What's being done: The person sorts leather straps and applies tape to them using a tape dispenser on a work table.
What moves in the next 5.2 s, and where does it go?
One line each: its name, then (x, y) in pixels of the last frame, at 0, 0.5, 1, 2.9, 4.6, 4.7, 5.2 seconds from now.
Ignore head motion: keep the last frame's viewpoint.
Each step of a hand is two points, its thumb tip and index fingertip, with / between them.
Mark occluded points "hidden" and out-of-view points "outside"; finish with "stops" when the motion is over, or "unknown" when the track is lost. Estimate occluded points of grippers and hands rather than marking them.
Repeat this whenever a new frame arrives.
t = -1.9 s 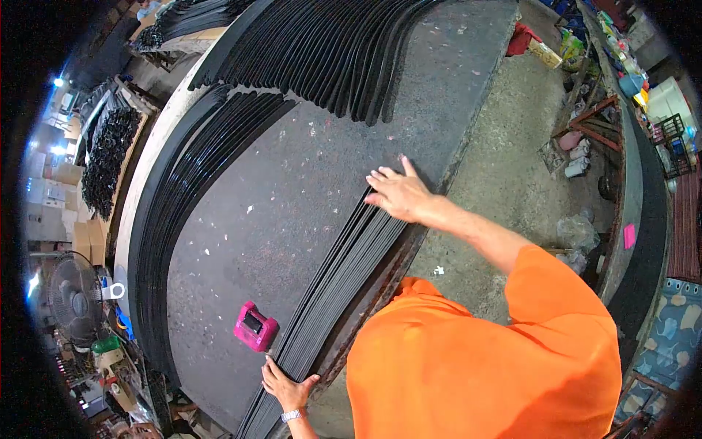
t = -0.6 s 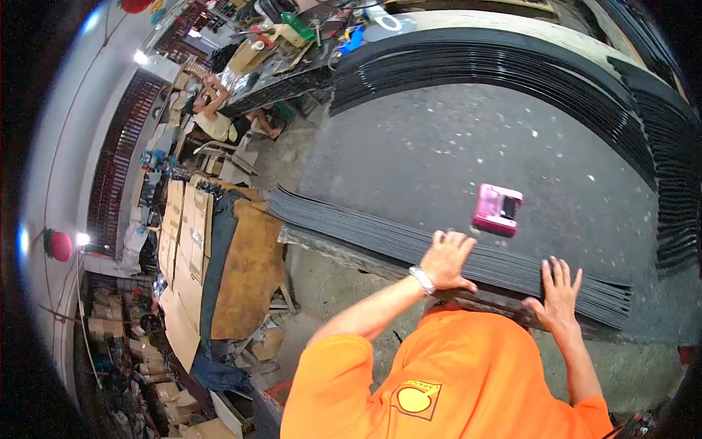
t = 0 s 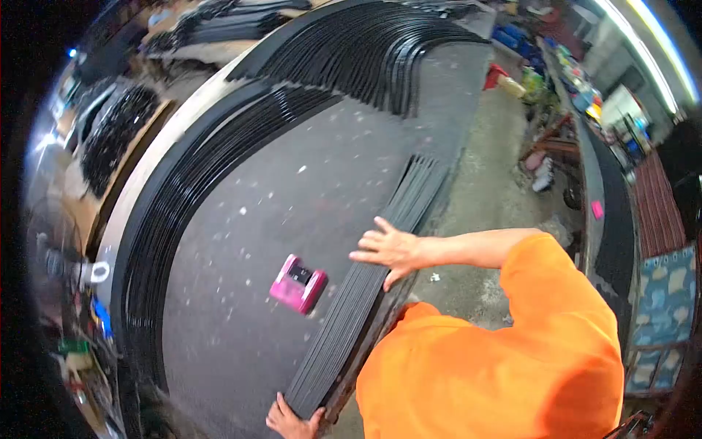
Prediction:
black leather strap: hidden hidden hidden hidden hidden (131, 332) (260, 376)
left hand: (322, 407)/(279, 394) (343, 376)/(294, 362) (323, 376)/(293, 365) unknown
right hand: (388, 287)/(353, 254) (415, 240)/(385, 207) (410, 186)/(398, 168) unknown

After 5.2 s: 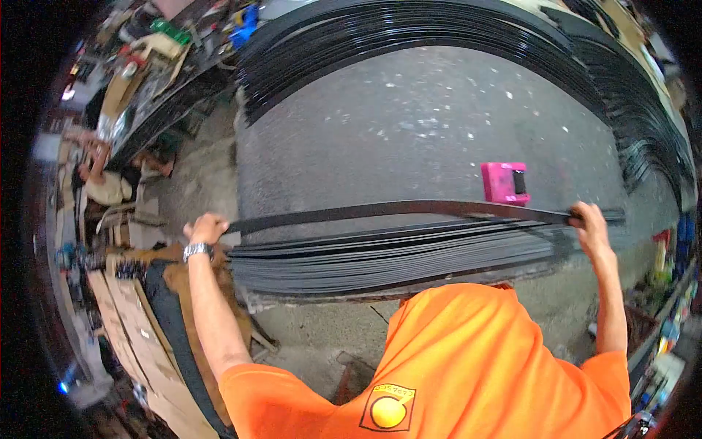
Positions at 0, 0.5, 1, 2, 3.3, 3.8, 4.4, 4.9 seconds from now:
black leather strap: (406, 206) (438, 195) (465, 187) (557, 186) hidden hidden (612, 200) (327, 174)
left hand: (224, 228)/(223, 224) (410, 202)/(433, 186) (437, 193)/(464, 177) (501, 184)/(510, 172) unknown
right hand: (576, 221)/(575, 212) (479, 203)/(481, 197) (493, 194)/(495, 188) (631, 215)/(632, 213) unknown

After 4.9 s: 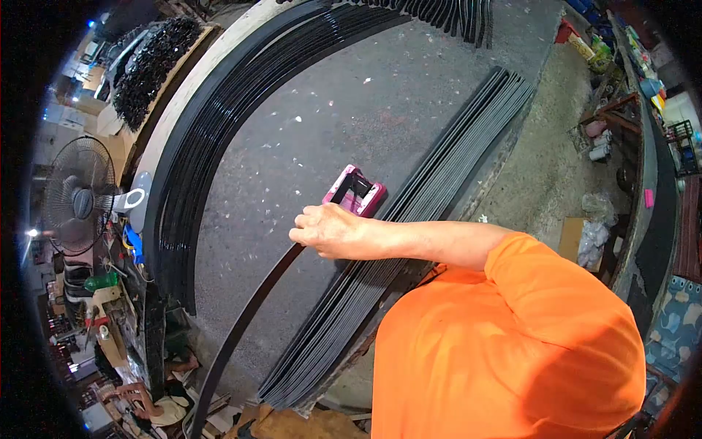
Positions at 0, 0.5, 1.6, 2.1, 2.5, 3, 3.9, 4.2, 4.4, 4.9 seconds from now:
black leather strap: (244, 318) (282, 279) (398, 150) (452, 101) (464, 105) (485, 113) (266, 182) (279, 163) (287, 158) (265, 134)
left hand: (221, 430)/(219, 432) (228, 424)/(228, 426) (248, 333)/(246, 331) (310, 247)/(311, 241) unknown
right hand: (316, 244)/(309, 236) (349, 202)/(341, 197) (526, 64)/(527, 59) (597, 65)/(597, 57) unknown

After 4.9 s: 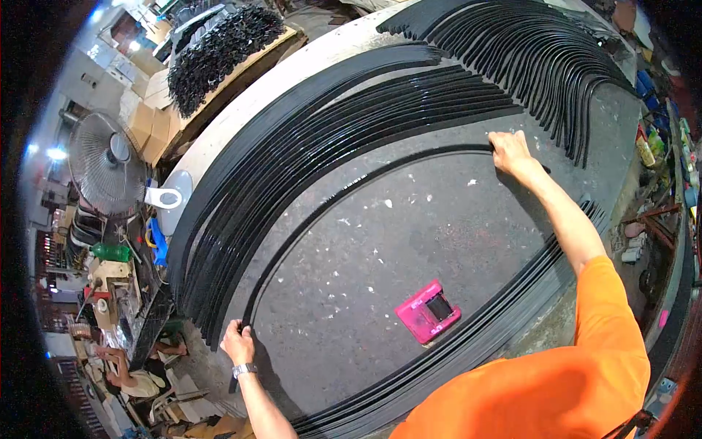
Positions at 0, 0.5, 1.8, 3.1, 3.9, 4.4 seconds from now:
black leather strap: (340, 195) (344, 169) (309, 177) stops
left hand: (247, 330)/(240, 324) (239, 313)/(232, 299) (262, 343)/(240, 339) (306, 393)/(290, 391) (454, 416)/(447, 410) (519, 372)/(509, 369)
right hand: (499, 149)/(496, 145) (493, 141)/(487, 124) (507, 135)/(514, 125) (521, 223)/(521, 209) (544, 376)/(540, 371) (601, 346)/(590, 352)

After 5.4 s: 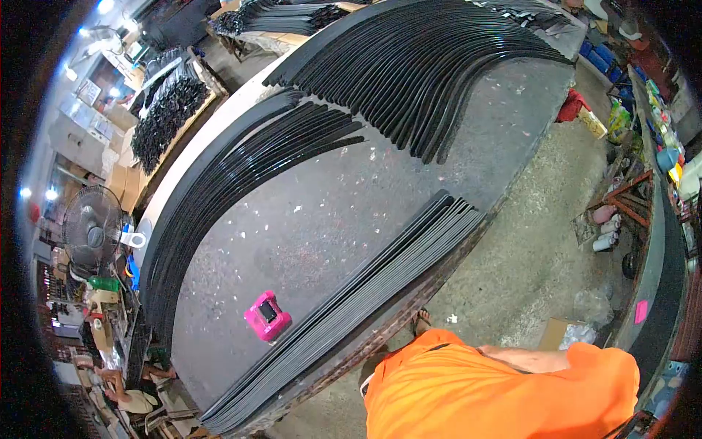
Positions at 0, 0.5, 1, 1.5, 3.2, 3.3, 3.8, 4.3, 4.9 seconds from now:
black leather strap: (219, 217) (219, 217) (219, 217) (233, 213) (212, 227) stops
left hand: (356, 387)/(353, 383) (313, 396)/(313, 390) (301, 402)/(303, 398) (337, 393)/(337, 390) unknown
right hand: (471, 362)/(465, 365) (441, 386)/(442, 385) (431, 358)/(429, 353) (366, 141)/(356, 125) (369, 275)/(361, 258) (370, 274)/(362, 259) (366, 276)/(362, 269) (420, 214)/(418, 210) (457, 179)/(458, 142)

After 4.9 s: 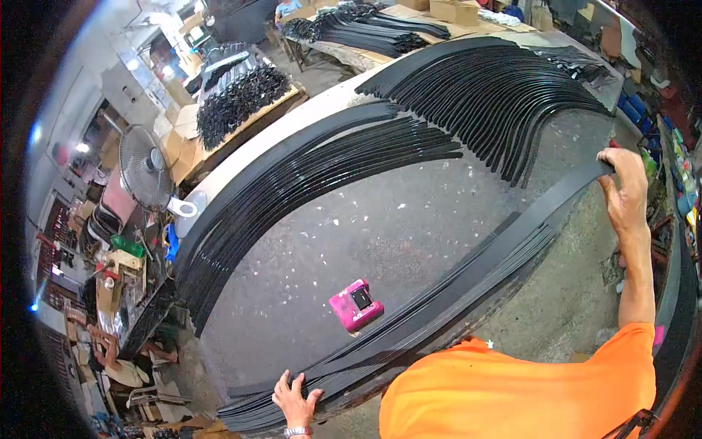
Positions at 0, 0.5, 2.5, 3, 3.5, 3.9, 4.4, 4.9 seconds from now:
black leather strap: (450, 291) (473, 296) hidden hidden hidden (275, 313) (315, 347) (300, 339)
left hand: (323, 393)/(300, 378) (266, 381)/(267, 379) unknown

